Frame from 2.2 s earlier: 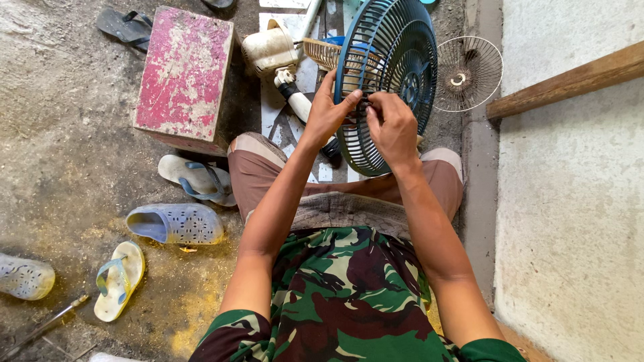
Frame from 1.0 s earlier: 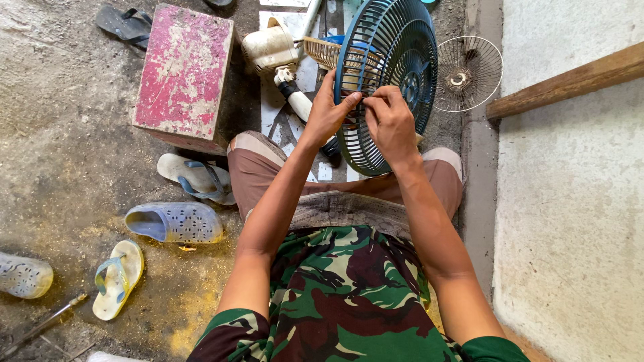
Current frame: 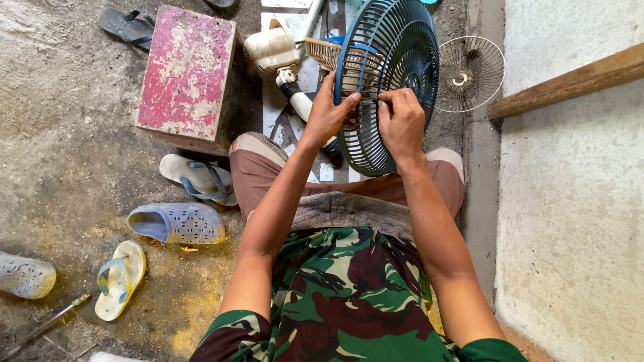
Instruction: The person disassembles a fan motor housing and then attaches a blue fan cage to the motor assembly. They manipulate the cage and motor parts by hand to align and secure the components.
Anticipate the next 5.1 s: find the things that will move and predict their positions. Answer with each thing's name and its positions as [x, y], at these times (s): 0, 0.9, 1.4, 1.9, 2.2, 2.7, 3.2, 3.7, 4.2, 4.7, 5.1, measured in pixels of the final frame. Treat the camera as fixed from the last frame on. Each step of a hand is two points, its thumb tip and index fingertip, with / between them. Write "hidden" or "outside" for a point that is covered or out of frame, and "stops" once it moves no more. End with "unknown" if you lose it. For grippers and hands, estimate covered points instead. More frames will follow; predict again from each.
dark blue fan cage: [388, 77] [399, 51] [403, 33] [400, 37] [398, 53] [400, 71] [407, 76] [403, 77] stops
left hand: [358, 93]/[348, 70] [368, 44]/[360, 16] outside [381, 24]/[386, 4] [374, 36]/[374, 14] [362, 74]/[361, 48] [371, 83]/[372, 54] [370, 84]/[370, 55] [366, 86]/[366, 58] [369, 87]/[368, 64] [369, 85]/[370, 66]
right hand: [383, 102]/[383, 98] [380, 62]/[382, 55] [386, 17]/[388, 6] [405, 12]/[409, 6] [405, 41]/[406, 34] [401, 77]/[402, 70] [395, 90]/[396, 83] [395, 88]/[398, 77] [392, 96]/[391, 88] stops

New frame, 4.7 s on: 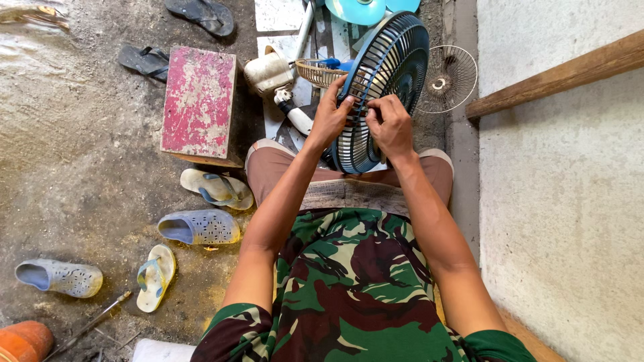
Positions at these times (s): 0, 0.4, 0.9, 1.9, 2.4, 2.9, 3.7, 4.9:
left hand: [352, 97]/[350, 76] [352, 95]/[352, 77] [352, 93]/[353, 78] [354, 89]/[357, 85] [352, 89]/[355, 85] [352, 89]/[354, 84] [357, 94]/[352, 88] [357, 91]/[355, 93]

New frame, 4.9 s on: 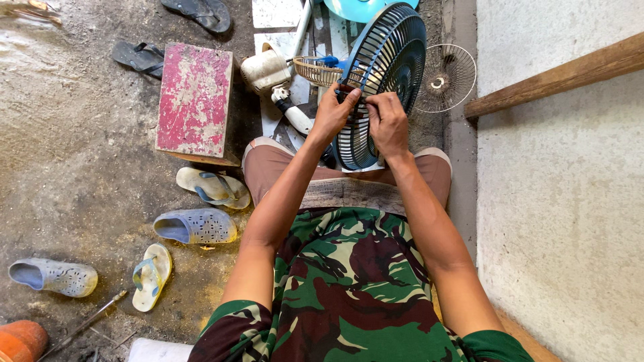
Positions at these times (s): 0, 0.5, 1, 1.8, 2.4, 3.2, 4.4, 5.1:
dark blue fan cage: [378, 82] [377, 83] [376, 84] [386, 80] [389, 82] [392, 82] [402, 87] [400, 86]
left hand: [357, 90]/[355, 92] [355, 90]/[352, 92] [355, 89]/[350, 91] [364, 100]/[361, 95] [366, 104]/[366, 87] [367, 106]/[362, 79] [362, 97]/[359, 87] [358, 97]/[356, 92]
right hand: [368, 104]/[368, 101] [367, 106]/[368, 102] [365, 108]/[365, 102] [366, 97]/[367, 93] [376, 84]/[380, 84] [376, 91]/[377, 88] [374, 92]/[375, 85] [379, 88]/[375, 78]

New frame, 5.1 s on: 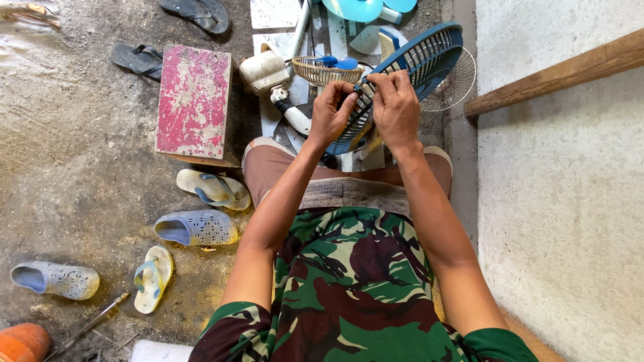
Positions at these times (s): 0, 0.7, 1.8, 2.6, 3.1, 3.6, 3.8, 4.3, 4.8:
dark blue fan cage: [395, 83] [399, 84] [397, 85] [384, 76] [385, 76] [382, 74] [380, 73] [384, 76] [386, 80]
left hand: [354, 95]/[353, 91] [354, 91]/[350, 87] [350, 88]/[350, 87] [350, 85]/[341, 67] [352, 82]/[343, 72] [357, 89]/[338, 80] [358, 101]/[329, 79] [361, 110]/[330, 63] [360, 84]/[335, 73]
right hand: [375, 86]/[370, 76] [375, 85]/[370, 74] [371, 87]/[366, 72] [374, 93]/[377, 90] [368, 92]/[370, 92] [370, 103]/[372, 99] [371, 100]/[376, 93] [377, 85]/[378, 82] [371, 89]/[373, 88]

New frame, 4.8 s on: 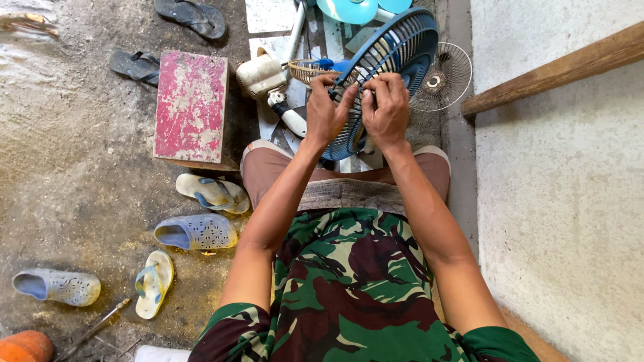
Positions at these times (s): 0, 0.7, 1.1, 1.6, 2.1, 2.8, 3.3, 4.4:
left hand: [356, 85]/[331, 75] [338, 89]/[338, 58] [354, 87]/[335, 61] [348, 88]/[335, 51] [354, 99]/[336, 87] [361, 95]/[343, 82] stops

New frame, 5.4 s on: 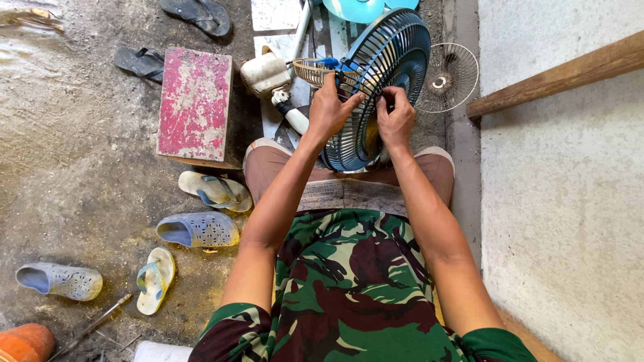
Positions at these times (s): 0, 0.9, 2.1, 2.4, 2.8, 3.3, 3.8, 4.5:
dark blue fan cage: [375, 87] [375, 92] [366, 92] [361, 89] [361, 90] [362, 92] [362, 100] [363, 101]
left hand: [364, 94]/[341, 80] [365, 103]/[340, 92] [354, 90]/[329, 77] [351, 82]/[325, 71] [343, 96]/[319, 84] [342, 105]/[318, 94] [342, 115]/[319, 105] [347, 114]/[322, 103]
right hand: [380, 94]/[382, 91] [381, 101]/[382, 97] [375, 95]/[380, 91] [371, 88]/[375, 85] [367, 102]/[368, 99] [363, 107]/[366, 104] [362, 115]/[364, 114] [362, 115]/[366, 113]

